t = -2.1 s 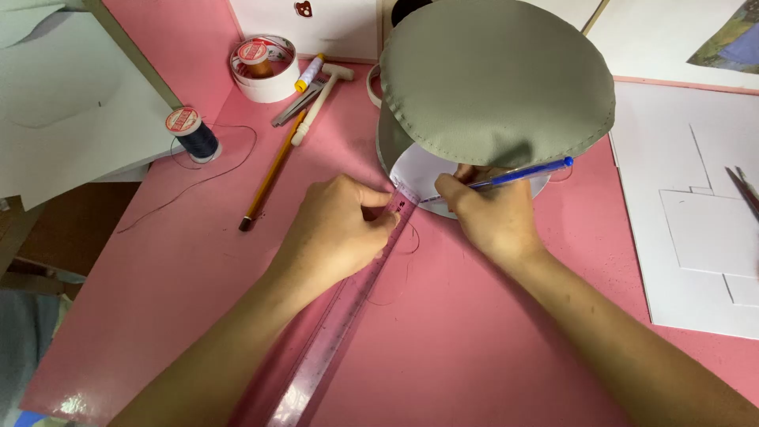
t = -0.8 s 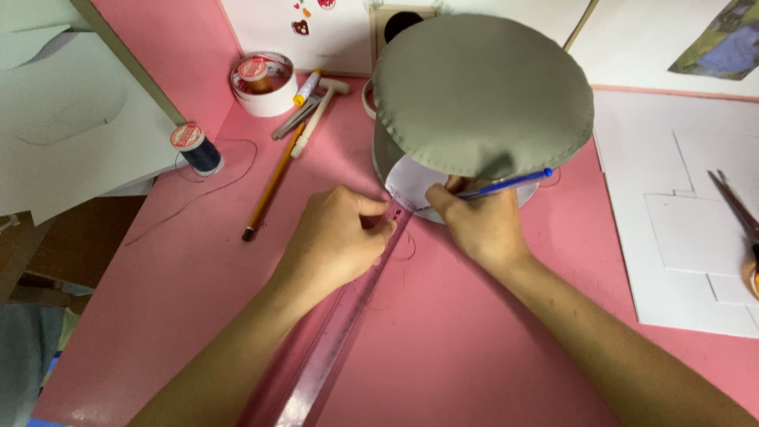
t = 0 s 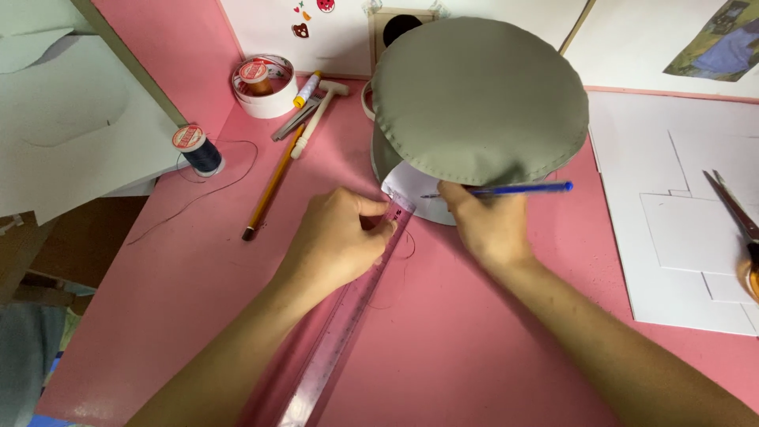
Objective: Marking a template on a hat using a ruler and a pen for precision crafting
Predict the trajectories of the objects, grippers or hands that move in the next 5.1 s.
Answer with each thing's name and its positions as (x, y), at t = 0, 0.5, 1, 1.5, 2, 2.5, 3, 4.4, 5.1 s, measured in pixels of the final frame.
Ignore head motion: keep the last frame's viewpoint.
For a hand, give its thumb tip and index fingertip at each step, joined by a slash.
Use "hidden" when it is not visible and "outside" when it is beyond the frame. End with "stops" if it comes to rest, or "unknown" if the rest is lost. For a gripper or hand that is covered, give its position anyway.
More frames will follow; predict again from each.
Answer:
pink transparent ruler: (340, 318) (352, 314) (351, 315) (353, 314) (352, 315) (351, 317) (349, 317) (357, 317) (384, 314)
left hand: (389, 222)/(392, 206) (398, 227)/(395, 207) (401, 229)/(398, 209) (398, 228)/(395, 210) (398, 228)/(394, 209) (397, 231)/(393, 209) (398, 230)/(392, 210) (403, 231)/(398, 203) (394, 230)/(409, 218)
right hand: (446, 186)/(448, 199) (434, 178)/(448, 195) (434, 185)/(445, 198) (431, 189)/(444, 203) (432, 188)/(443, 201) (430, 189)/(444, 202) (430, 195)/(442, 207) (436, 184)/(440, 197) (433, 189)/(441, 198)

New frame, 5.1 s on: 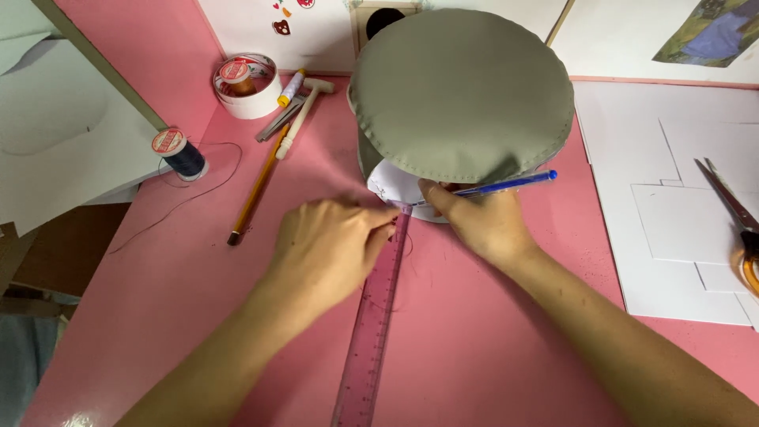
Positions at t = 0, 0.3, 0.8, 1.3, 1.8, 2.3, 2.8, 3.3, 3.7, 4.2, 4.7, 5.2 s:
pink transparent ruler: (372, 317) (369, 310) (360, 306) (356, 303) (354, 304) (353, 304) (353, 304) (353, 306) (352, 308) (357, 310) (365, 309) (366, 309)
blue ballpoint pen: (486, 189) (489, 188) (487, 189) (489, 191) (490, 191) (489, 191) (489, 191) (487, 192) (487, 191) (503, 182) (498, 185) (494, 187)
left hand: (380, 231)/(395, 217) (402, 282)/(408, 208) (384, 295)/(402, 212) (383, 296)/(403, 212) (384, 293)/(404, 213) (383, 296)/(405, 212) (384, 295)/(404, 213) (382, 294)/(402, 212) (382, 294)/(402, 212) (387, 297)/(404, 215) (392, 300)/(408, 213) (392, 302)/(408, 215)
right hand: (420, 186)/(429, 195) (421, 181)/(425, 191) (428, 183)/(436, 203) (430, 188)/(446, 200) (432, 188)/(448, 202) (431, 189)/(446, 208) (430, 189)/(447, 201) (429, 190)/(447, 205) (429, 191)/(445, 208) (446, 191)/(453, 204) (440, 189)/(455, 194) (437, 192)/(456, 198)

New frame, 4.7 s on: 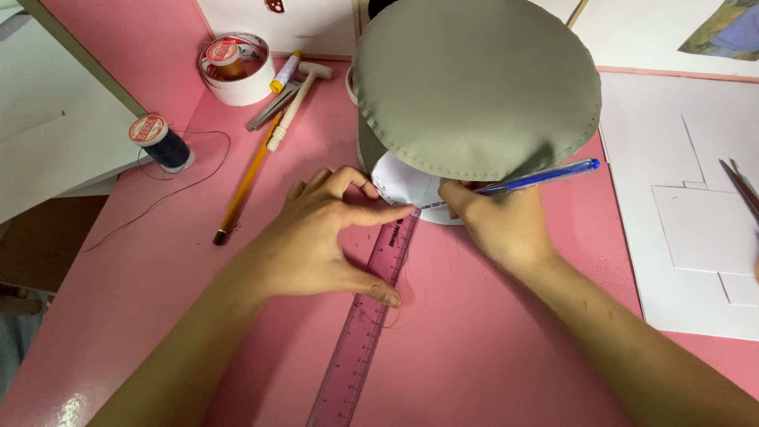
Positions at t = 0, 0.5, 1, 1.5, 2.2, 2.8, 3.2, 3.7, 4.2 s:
right hand: (447, 188)/(463, 194) (444, 191)/(465, 198) (439, 191)/(453, 193) (441, 194)/(467, 210) (443, 190)/(464, 202) (447, 187)/(454, 188) (451, 191)/(469, 204) (454, 194)/(478, 208) (452, 194)/(477, 205)

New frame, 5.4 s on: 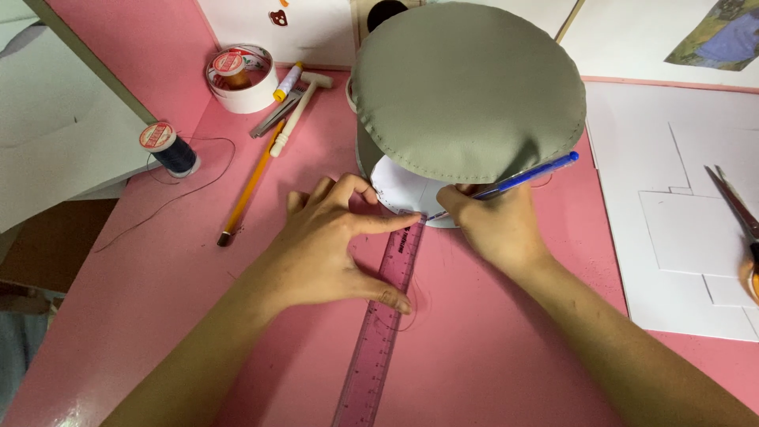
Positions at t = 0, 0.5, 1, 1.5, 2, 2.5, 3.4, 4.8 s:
pink transparent ruler: (379, 320) (380, 321) (381, 321) (380, 323) (381, 324) (378, 325) (378, 353) (372, 378)
blue ballpoint pen: (504, 186) (504, 186) (502, 187) (502, 188) (504, 187) (502, 188) (546, 257) (470, 304)
white paper brim template: (423, 193) (423, 193) (423, 193) (423, 193) (423, 193) (423, 193) (441, 209) (426, 221)
left hand: (403, 317)/(419, 223) (405, 317)/(419, 223) (404, 322)/(418, 224) (404, 320)/(419, 224) (403, 319)/(417, 224) (403, 319)/(417, 226) (419, 286)/(401, 226) (442, 259)/(443, 255)
right hand: (451, 197)/(469, 205) (455, 199)/(481, 207) (452, 197)/(478, 209) (452, 199)/(479, 207) (455, 199)/(477, 208) (455, 200)/(482, 208) (483, 212)/(468, 209) (465, 262)/(448, 241)

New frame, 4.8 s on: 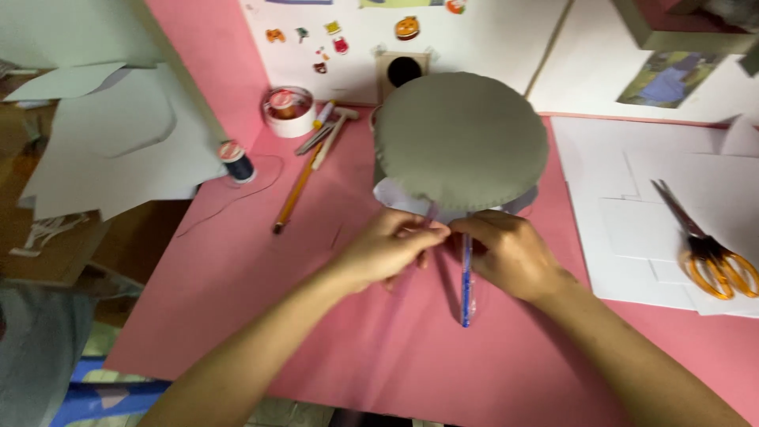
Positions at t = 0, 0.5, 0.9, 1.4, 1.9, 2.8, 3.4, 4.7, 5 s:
pink transparent ruler: (394, 318) (419, 319) (411, 318) (389, 309) (382, 298) (380, 306) (379, 309) (389, 316) (388, 317)
blue ballpoint pen: (466, 275) (463, 276) (555, 227) (512, 213) (499, 212) (495, 218) (490, 217) (501, 212) (496, 214)
white paper brim template: (433, 211) (440, 221) (449, 218) (438, 223) (428, 219) stops
left hand: (445, 229)/(445, 233) (414, 236)/(417, 212) (431, 297)/(418, 219) (414, 303)/(424, 226) (406, 296)/(421, 229) (405, 300)/(418, 237) (406, 300)/(418, 237) (415, 304)/(424, 240) (416, 304)/(423, 240)
right hand: (462, 245)/(449, 227) (457, 247)/(448, 231) (491, 190)/(468, 203) (446, 214)/(451, 215) (448, 209)/(451, 217) (439, 216)/(450, 226) (439, 219)/(454, 228) (447, 215)/(451, 215) (445, 218)/(457, 224)

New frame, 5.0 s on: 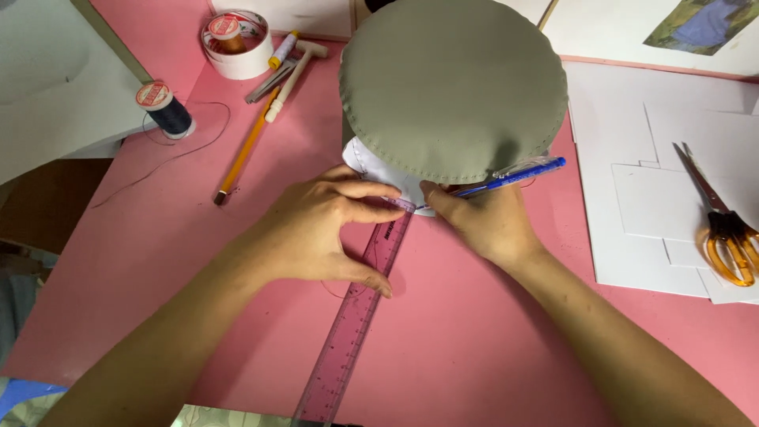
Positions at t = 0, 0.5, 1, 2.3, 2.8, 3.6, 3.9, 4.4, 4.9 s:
pink transparent ruler: (356, 311) (353, 314) (354, 317) (390, 315) (389, 309) (388, 309) (390, 309) (388, 312) (370, 296)
blue ballpoint pen: (492, 184) (491, 185) (491, 184) (507, 179) (506, 183) (504, 184) (504, 183) (503, 183) (510, 178)
left hand: (390, 296)/(402, 216) (388, 298)/(401, 215) (390, 296)/(402, 216) (414, 304)/(410, 218) (413, 302)/(411, 217) (412, 305)/(412, 218) (413, 303)/(411, 218) (414, 303)/(409, 217) (385, 239)/(385, 188)
right hand: (430, 187)/(444, 195) (429, 188)/(447, 206) (427, 189)/(449, 210) (441, 185)/(457, 189) (439, 188)/(452, 192) (437, 190)/(455, 202) (440, 194)/(459, 204) (439, 190)/(458, 202) (439, 177)/(448, 186)

